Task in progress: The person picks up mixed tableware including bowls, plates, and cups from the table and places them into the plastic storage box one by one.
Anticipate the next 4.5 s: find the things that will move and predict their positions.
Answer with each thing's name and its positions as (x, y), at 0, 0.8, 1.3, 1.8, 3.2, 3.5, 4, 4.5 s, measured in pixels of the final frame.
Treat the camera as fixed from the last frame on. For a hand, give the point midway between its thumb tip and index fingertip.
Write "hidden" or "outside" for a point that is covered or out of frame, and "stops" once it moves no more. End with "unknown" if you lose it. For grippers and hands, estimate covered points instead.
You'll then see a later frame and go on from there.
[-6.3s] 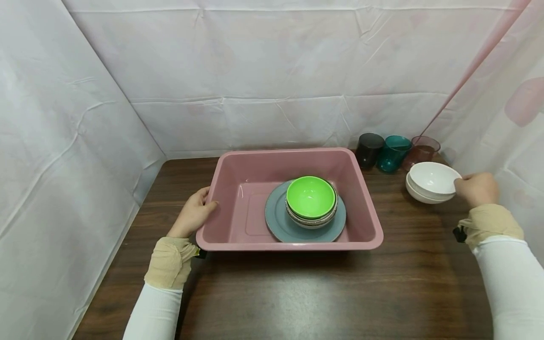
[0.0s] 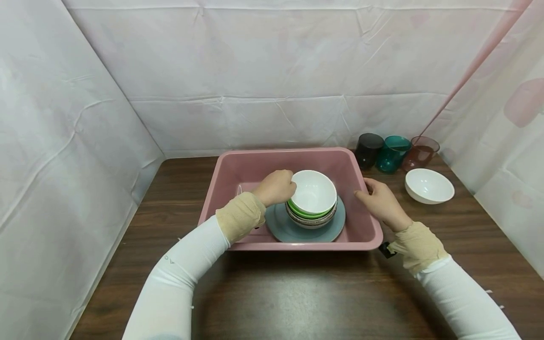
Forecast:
left hand: (292, 185) (290, 187) (286, 174) (259, 155) (213, 193) stops
right hand: (357, 186) (357, 186) (358, 185) (358, 185) (358, 185) (358, 185) (366, 178) (424, 156)

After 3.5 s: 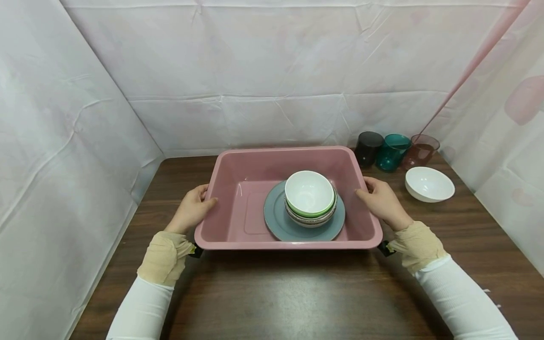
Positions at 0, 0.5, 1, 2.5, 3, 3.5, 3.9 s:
white plastic bowl: (429, 184) (429, 184) (429, 184) hidden hidden (429, 175) (420, 162)
right hand: (358, 184) (366, 177) (424, 154) unknown

